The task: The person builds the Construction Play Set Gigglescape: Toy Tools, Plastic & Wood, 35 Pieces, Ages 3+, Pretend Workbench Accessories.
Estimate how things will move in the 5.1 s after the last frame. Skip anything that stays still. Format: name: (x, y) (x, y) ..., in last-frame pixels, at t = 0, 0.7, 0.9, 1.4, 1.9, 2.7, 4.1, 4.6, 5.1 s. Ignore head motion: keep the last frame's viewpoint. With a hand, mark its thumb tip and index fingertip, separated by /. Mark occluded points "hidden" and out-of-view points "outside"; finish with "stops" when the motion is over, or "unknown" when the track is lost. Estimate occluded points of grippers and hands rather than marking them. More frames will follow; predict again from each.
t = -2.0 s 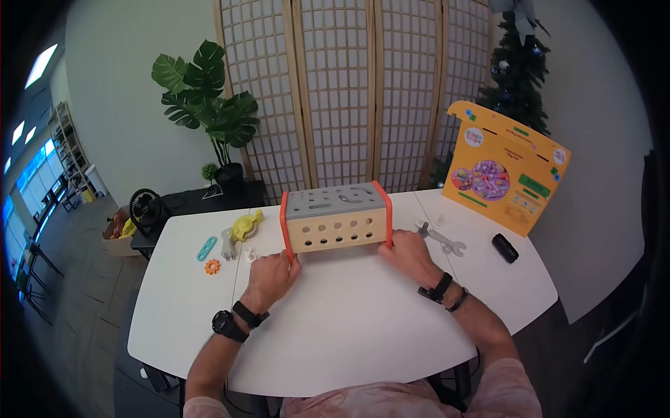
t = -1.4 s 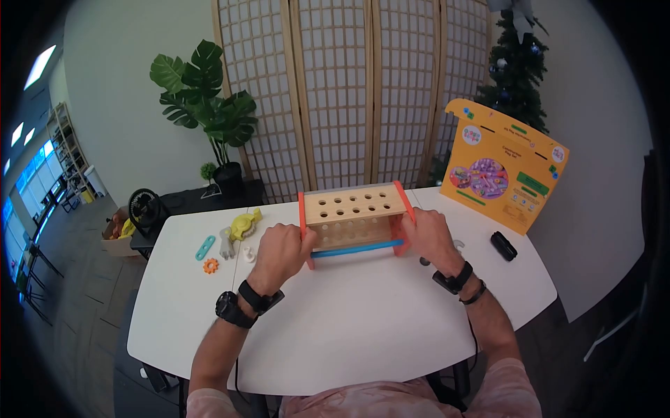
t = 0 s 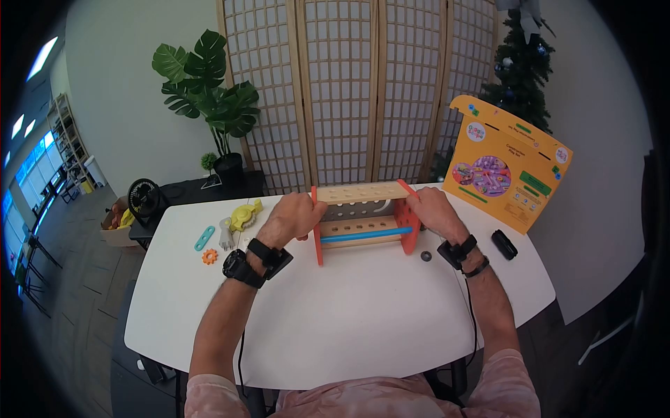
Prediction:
gray toy wrench: (454, 236) (454, 236) (454, 236) (454, 236) (454, 236) (454, 236) (454, 236) (425, 235) (437, 225)
left hand: (320, 199)/(309, 226) (322, 198)/(307, 225) (322, 198)/(310, 226) (323, 197)/(309, 223) (323, 196)/(309, 224) (323, 198)/(311, 225) (278, 207)/(263, 240) (225, 226)/(216, 242) (236, 240)/(243, 234)
right hand: (408, 194)/(418, 208) (409, 193)/(418, 206) (409, 194)/(417, 206) (411, 194)/(418, 205) (411, 194)/(419, 208) (411, 194)/(419, 206) (442, 213)/(448, 215) (441, 235)/(447, 228) (466, 224)/(473, 214)

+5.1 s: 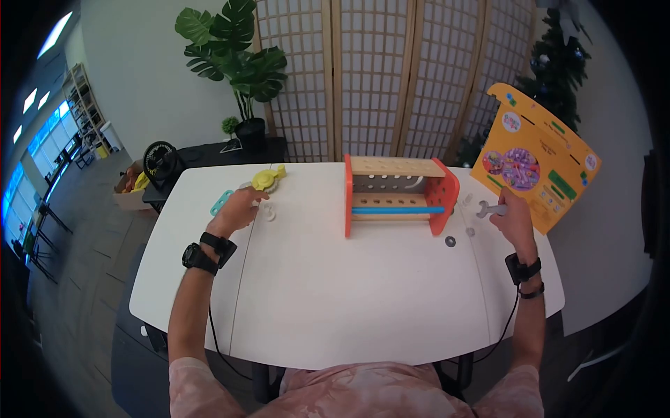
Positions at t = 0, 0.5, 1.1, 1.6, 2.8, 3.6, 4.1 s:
gray toy wrench: (494, 210) (503, 193) (436, 198) (384, 223) (370, 260) (372, 250) (369, 233)
white toy nut: (270, 216) (269, 216) (311, 197) (360, 221) (361, 233) (366, 227) hidden
white toy bolt: (267, 209) (267, 209) (267, 209) hidden hidden (292, 197) (327, 198)
left hand: (256, 206)/(263, 201) (259, 208)/(263, 200) (305, 196)/(308, 187) (348, 217)/(351, 212) (299, 199)/(294, 199) (292, 206)/(286, 196) (323, 203)/(326, 191)
right hand: (495, 215)/(503, 205) (509, 207)/(518, 199) (459, 212)/(454, 195) (409, 237)/(405, 216) (379, 268)/(360, 273) (380, 253)/(366, 261) (369, 228)/(362, 232)

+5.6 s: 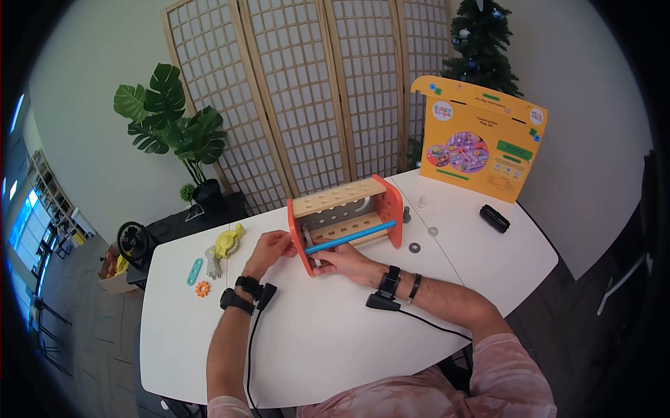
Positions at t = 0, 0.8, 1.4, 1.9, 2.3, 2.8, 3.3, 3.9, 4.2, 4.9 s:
gray toy wrench: (311, 246) (310, 246) (311, 245) (311, 245) (310, 246) (309, 245) (309, 247) (309, 246) (310, 247) (351, 281)
left hand: (289, 232)/(296, 236) (290, 237)/(292, 234) (290, 233)/(295, 237) (289, 234)/(292, 232) (289, 234)/(291, 228) (290, 238)/(287, 225) (290, 233)/(289, 224) (293, 236)/(297, 238) (293, 237)/(293, 234) (301, 238)/(299, 218)
right hand: (314, 253)/(308, 250) (315, 252)/(309, 250) (314, 253)/(309, 251) (315, 253)/(310, 250) (313, 251)/(308, 251) (313, 251)/(308, 250) (313, 251)/(309, 251) (313, 252)/(309, 253) (313, 252)/(310, 254) (370, 301)/(357, 291)

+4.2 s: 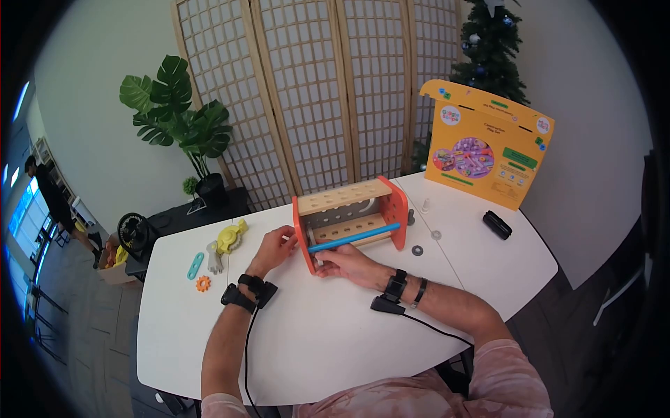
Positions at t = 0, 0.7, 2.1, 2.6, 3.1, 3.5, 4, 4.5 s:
wooden toy toolbox with red ends: (350, 220) (347, 221) (311, 241) stops
gray toy wrench: (314, 246) (355, 281) (326, 262) (326, 270) (335, 279) (336, 277) (333, 267) (334, 261)
dark gray toy nut: (418, 250) (418, 250) (418, 250) (396, 254) (340, 255) (340, 251) (334, 244) (331, 240)
dark gray toy bolt: (410, 217) (410, 217) (410, 217) (410, 217) (410, 217) (410, 218) (409, 218) (400, 195)
left hand: (297, 235)/(297, 232) (307, 237)/(306, 216) (326, 276)/(331, 274) (327, 282)/(338, 282) (339, 288)/(350, 285) (338, 286)/(348, 282) (337, 275)/(343, 271) (337, 269)/(343, 261)
right hand: (318, 250)/(314, 252) (373, 302)/(360, 291) (426, 247)/(419, 246) (402, 256)/(396, 247) (354, 260)/(346, 250) (371, 231)/(364, 218) (417, 218)/(412, 217) (402, 198)/(398, 191)

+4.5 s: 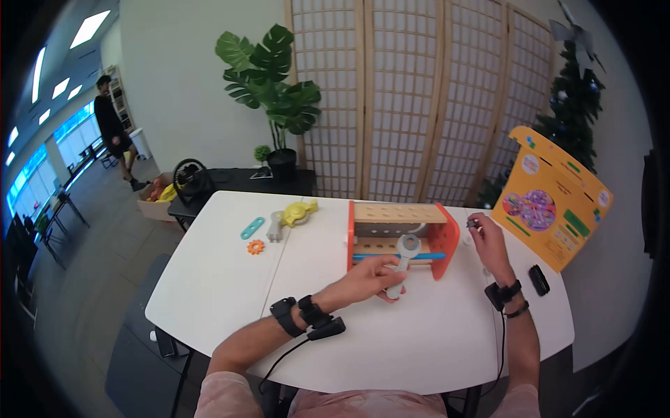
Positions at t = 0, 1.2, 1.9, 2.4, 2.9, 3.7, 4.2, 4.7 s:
gray toy wrench: (402, 264) (405, 250) (402, 248) (403, 245) stops
dark gray toy bolt: (472, 224) (418, 199) (403, 205) stops
left hand: (404, 272)/(408, 268) (411, 250)/(413, 251) (407, 243)/(410, 246) (406, 240)/(407, 242) (408, 237)/(409, 240) (406, 239)/(407, 241) (406, 237)/(408, 236) (406, 235)/(409, 236)
right hand: (472, 227)/(471, 220) (415, 192)/(415, 181) (404, 210)/(408, 202) (403, 211)/(405, 203) (406, 207)/(406, 203) (395, 203)/(404, 207) (398, 199)/(409, 200) (399, 194)/(406, 197)

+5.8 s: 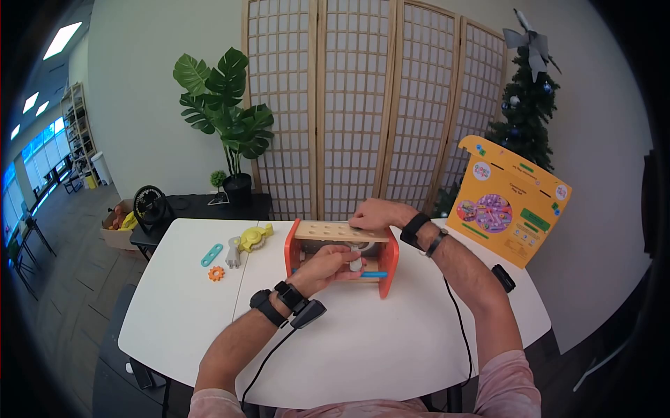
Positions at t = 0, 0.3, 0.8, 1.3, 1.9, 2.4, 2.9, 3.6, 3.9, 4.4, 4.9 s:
left hand: (359, 250)/(362, 253) (359, 250)/(362, 252) (358, 250)/(362, 253) (359, 251)/(361, 253) (358, 249)/(362, 251) (358, 250)/(362, 252) (359, 251)/(361, 251) (358, 250)/(362, 251) (358, 250)/(361, 250) (357, 256)/(362, 258) (356, 273)/(368, 264)
right hand: (348, 221)/(359, 224) (349, 222)/(362, 226) (344, 219)/(357, 222) (349, 221)/(363, 224) (348, 219)/(359, 222) (348, 220)/(362, 225) (349, 223)/(359, 224) (350, 220)/(364, 226) (352, 222)/(365, 224) (351, 221)/(371, 219) (377, 280)/(360, 272)

